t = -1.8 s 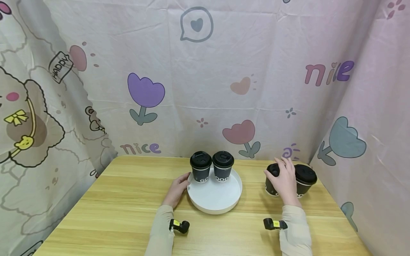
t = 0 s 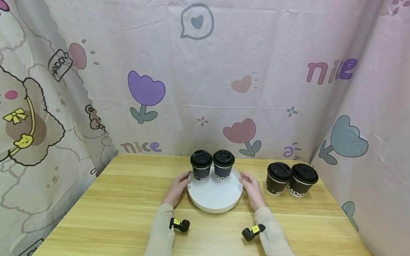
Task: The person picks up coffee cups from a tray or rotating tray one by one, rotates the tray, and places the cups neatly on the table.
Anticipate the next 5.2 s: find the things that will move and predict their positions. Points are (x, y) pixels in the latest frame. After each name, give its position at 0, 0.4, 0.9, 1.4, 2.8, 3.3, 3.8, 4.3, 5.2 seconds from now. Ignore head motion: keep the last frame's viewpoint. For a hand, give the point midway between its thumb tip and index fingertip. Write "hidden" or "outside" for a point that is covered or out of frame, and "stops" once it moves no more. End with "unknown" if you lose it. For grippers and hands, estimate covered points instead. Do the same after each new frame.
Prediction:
black lidded coffee cup: (224, 165) (224, 165) (224, 165) (224, 165) (224, 165) (226, 167) (230, 170) stops
black lidded coffee cup: (201, 165) (201, 165) (201, 165) (201, 165) (201, 165) (205, 163) (210, 162) (214, 161) (214, 161)
left hand: (186, 178) (186, 178) (181, 171) (179, 159) (226, 209) (220, 208) (210, 203) (207, 199) (227, 211)

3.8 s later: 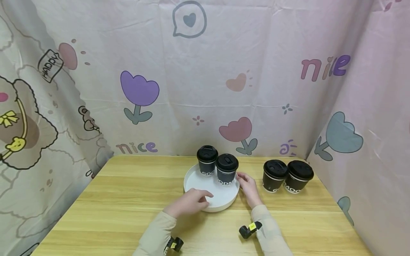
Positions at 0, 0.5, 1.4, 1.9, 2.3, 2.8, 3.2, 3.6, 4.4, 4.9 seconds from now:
black lidded coffee cup: (227, 169) (228, 171) (228, 172) (228, 176) (228, 176) (228, 176) (228, 176) (227, 180) (223, 182) (223, 183)
black lidded coffee cup: (207, 161) (210, 160) (211, 160) (216, 161) (216, 160) (216, 160) (216, 160) (220, 160) (225, 162) (225, 161)
left hand: (207, 203) (203, 198) (223, 209) (213, 206) (212, 205) (220, 209) (218, 208) (209, 209) (195, 206) (198, 198)

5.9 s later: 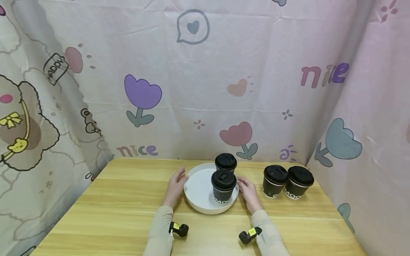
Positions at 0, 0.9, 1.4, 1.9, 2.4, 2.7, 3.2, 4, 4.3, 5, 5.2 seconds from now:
black lidded coffee cup: (223, 187) (223, 187) (223, 187) (223, 187) (222, 187) (222, 187) (223, 186) (238, 178) (246, 179) (275, 190) (281, 191)
right hand: (233, 180) (236, 177) (240, 163) (218, 172) (211, 180) (211, 182) (212, 179) (229, 171) (238, 171) (267, 181) (274, 182)

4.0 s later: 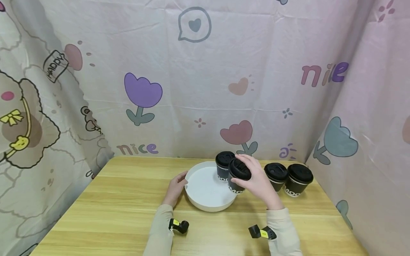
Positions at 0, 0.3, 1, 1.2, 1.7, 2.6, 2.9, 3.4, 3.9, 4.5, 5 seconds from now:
black lidded coffee cup: (238, 176) (247, 177) (275, 187) (281, 189) (296, 192) (305, 198) (305, 200) stops
right hand: (230, 169) (239, 169) (267, 179) (274, 180) (289, 180) (299, 186) (299, 188) (298, 189) (299, 184) (280, 165) (256, 160)

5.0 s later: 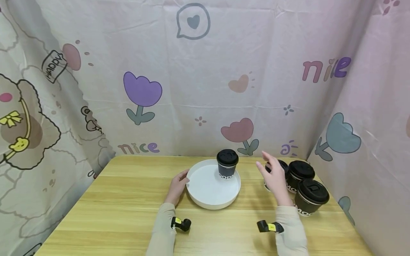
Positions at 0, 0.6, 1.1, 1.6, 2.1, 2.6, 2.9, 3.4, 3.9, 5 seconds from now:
left hand: (184, 176) (184, 176) (184, 176) (182, 173) (185, 164) (205, 180) (211, 195) (215, 205) (211, 206) (214, 206)
right hand: (257, 158) (240, 173) (235, 179) stops

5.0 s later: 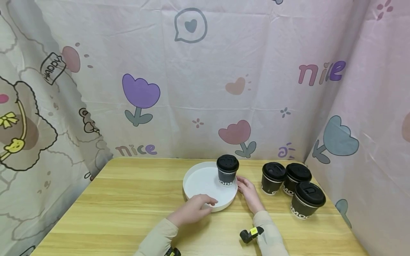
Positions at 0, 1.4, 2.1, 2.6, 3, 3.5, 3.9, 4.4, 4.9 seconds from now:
black lidded coffee cup: (227, 170) (229, 175) (229, 178) (229, 178) (229, 178) (228, 182) (227, 183) stops
left hand: (211, 208) (199, 209) (199, 207) (212, 208) (211, 213) (204, 212) (199, 211) (196, 210) (199, 206)

